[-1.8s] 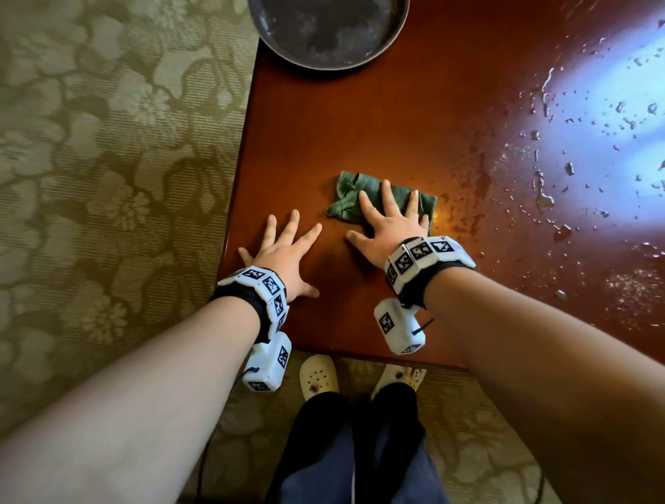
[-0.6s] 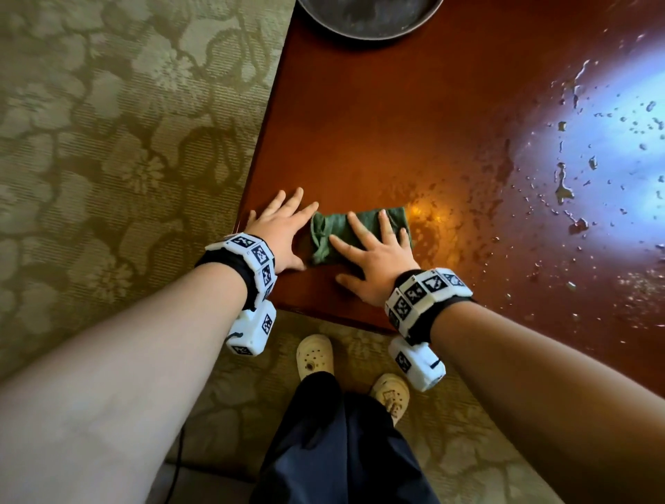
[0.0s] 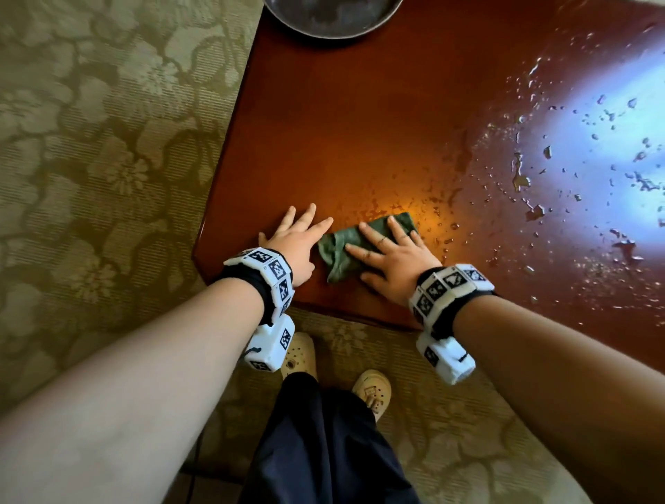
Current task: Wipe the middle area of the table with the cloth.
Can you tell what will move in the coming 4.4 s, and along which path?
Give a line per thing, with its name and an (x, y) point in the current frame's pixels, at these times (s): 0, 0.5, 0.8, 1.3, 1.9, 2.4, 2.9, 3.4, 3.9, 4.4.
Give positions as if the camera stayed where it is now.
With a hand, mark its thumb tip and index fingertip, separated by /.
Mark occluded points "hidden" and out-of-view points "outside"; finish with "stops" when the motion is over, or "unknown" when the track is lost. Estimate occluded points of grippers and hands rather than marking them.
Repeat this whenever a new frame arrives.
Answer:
green cloth: (366, 243) (385, 276) (371, 307) (385, 219) (423, 122) (486, 17) outside outside outside (542, 17)
left hand: (307, 264)/(331, 217) (323, 269)/(327, 217) (323, 256)/(328, 218) (326, 229)/(341, 193) (386, 166)/(383, 122) (451, 63)/(449, 15) (478, 61)/outside (481, 62)/outside (479, 63)/(463, 2) (479, 64)/(464, 2)
right hand: (361, 273)/(347, 240) (354, 309)/(362, 267) (364, 353)/(351, 307) (382, 234)/(365, 212) (414, 136)/(404, 114) (474, 28)/(465, 13) (503, 18)/outside outside outside (529, 37)/(517, 8)

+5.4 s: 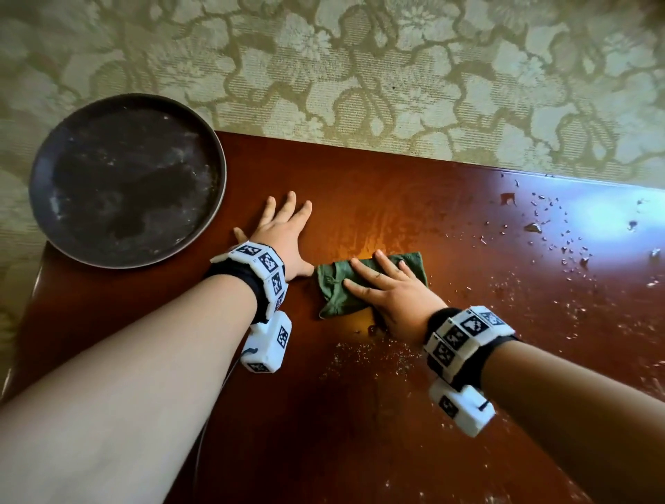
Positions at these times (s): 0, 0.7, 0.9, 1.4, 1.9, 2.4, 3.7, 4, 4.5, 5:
green cloth: (370, 281) (355, 256) (344, 326) (374, 222) (347, 334) (356, 252) (351, 284) (352, 272) (349, 341) (343, 359)
left hand: (313, 275)/(309, 203) (301, 306)/(303, 229) (281, 329)/(299, 251) (277, 341)/(295, 259) (278, 341)/(292, 263) (276, 352)/(282, 272) (274, 352)/(282, 272) (275, 351)/(282, 272) (277, 366)/(279, 295) (267, 401)/(282, 317)
right hand: (380, 307)/(344, 274) (358, 281)/(327, 241) (364, 350)/(313, 325) (385, 253)/(355, 209) (364, 360)/(321, 330) (365, 286)/(337, 235) (373, 303)/(331, 267) (367, 300)/(333, 258) (382, 354)/(328, 332) (355, 394)/(321, 341)

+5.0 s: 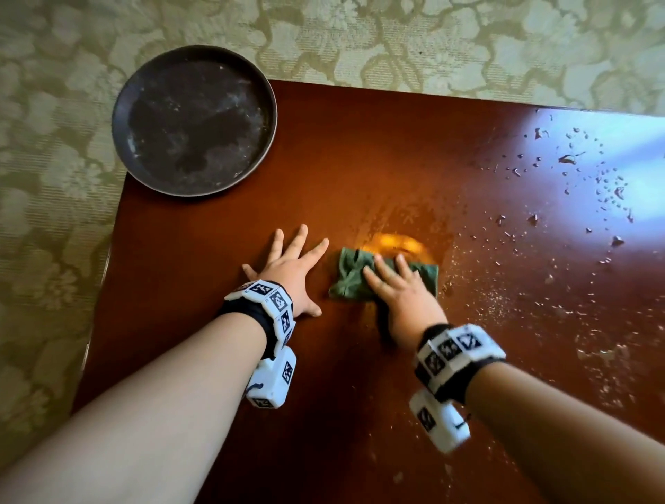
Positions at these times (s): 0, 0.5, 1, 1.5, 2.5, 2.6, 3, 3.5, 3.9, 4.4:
green cloth: (384, 276) (390, 249) (375, 297) (389, 258) (392, 255) (389, 261) (372, 362) (390, 259) (353, 370) (373, 274)
left hand: (317, 314)/(327, 242) (316, 315)/(326, 243) (316, 315)/(327, 243) (319, 343)/(327, 273) (317, 344)/(327, 273) (317, 343)/(327, 272) (312, 367)/(317, 298) (307, 389)/(316, 312) (302, 384)/(316, 312) (296, 402)/(287, 318)
right hand: (396, 307)/(364, 261) (406, 269)/(372, 231) (380, 326)/(354, 282) (415, 280)/(379, 238) (411, 279)/(378, 237) (405, 289)/(374, 246) (398, 386)/(350, 359) (406, 295)/(378, 247) (370, 412)/(331, 372) (387, 308)/(360, 259)

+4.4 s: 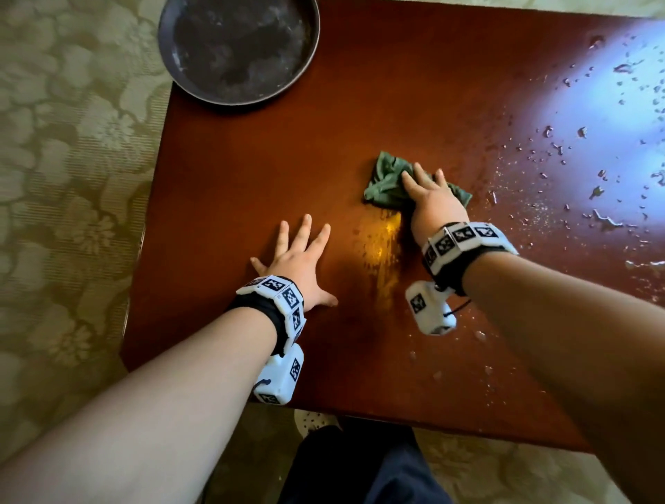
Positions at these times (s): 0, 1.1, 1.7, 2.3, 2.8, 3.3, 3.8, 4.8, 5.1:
green cloth: (415, 185) (413, 232) (406, 278) (396, 288) (417, 256) (373, 343) (412, 260) (390, 410) (389, 321)
left hand: (338, 305)/(327, 228) (346, 321)/(349, 241) (337, 328)/(346, 245) (337, 327)/(346, 244) (335, 340)/(341, 257) (319, 345)/(331, 267) (333, 367)/(345, 280) (333, 367)/(346, 306) (334, 346)/(340, 287)
right hand: (428, 218)/(401, 171) (430, 261)/(403, 218) (438, 291)/(392, 259) (409, 326)/(376, 282) (436, 291)/(404, 244) (392, 377)/(349, 339) (436, 283)/(402, 241) (422, 430)/(375, 395) (420, 339)/(377, 297)

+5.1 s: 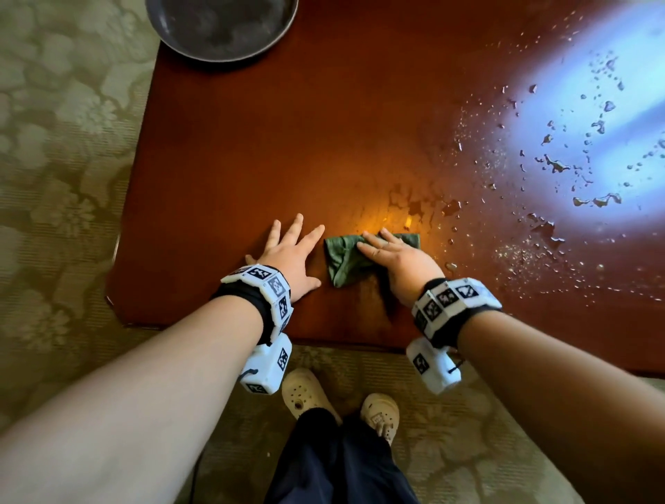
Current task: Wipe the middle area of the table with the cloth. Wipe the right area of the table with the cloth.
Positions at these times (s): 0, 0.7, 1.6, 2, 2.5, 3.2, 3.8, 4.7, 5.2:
green cloth: (370, 256) (396, 122) (521, 10) (501, 10) (510, 37) (476, 100) (474, 76) (472, 121) (484, 64)
left hand: (319, 282)/(323, 228) (369, 170)/(361, 124) (440, 81)/(428, 27) (439, 83)/(435, 26) (440, 92)/(432, 43) (419, 120)/(429, 58) (419, 121)/(429, 59) (423, 122)/(430, 62) (419, 141)/(424, 79)
right hand: (398, 270)/(358, 234) (421, 131)/(388, 104) (541, 44)/(531, 7) (505, 43)/(483, 4) (532, 49)/(505, 22) (499, 110)/(461, 94) (486, 96)/(459, 67) (496, 135)/(453, 120) (505, 70)/(475, 48)

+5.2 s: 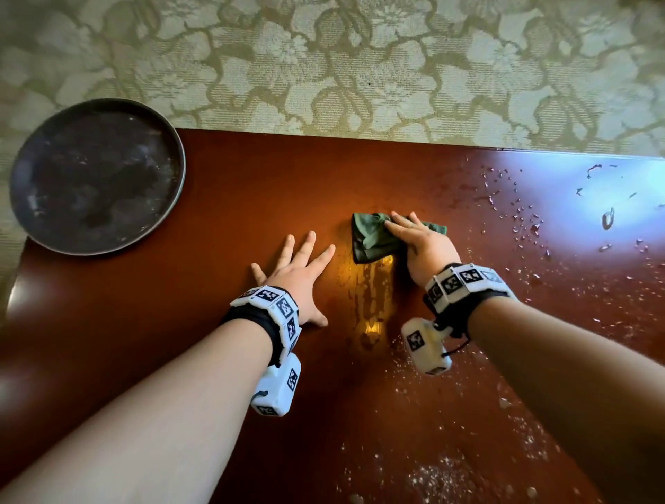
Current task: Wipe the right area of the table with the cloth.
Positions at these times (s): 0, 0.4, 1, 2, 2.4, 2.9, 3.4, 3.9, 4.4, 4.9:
green cloth: (394, 236) (380, 342) (387, 251) (350, 254) (366, 382) (389, 300) (368, 435) (382, 312) (352, 478) (336, 328)
left hand: (324, 326)/(332, 248) (324, 325)/(331, 252) (324, 325)/(331, 254) (310, 361)/(278, 282) (301, 370)/(282, 284) (336, 375)/(324, 294) (332, 389)/(321, 317) (305, 426)/(308, 340) (290, 474)/(293, 370) (289, 475)/(252, 364)
right hand: (416, 246)/(384, 217) (408, 365)/(364, 338) (406, 266)/(374, 232) (364, 284)/(341, 242) (394, 394)/(353, 378) (415, 314)/(378, 284) (402, 462)/(352, 438) (395, 345)/(372, 298) (389, 492)/(336, 484) (349, 357)/(338, 310)

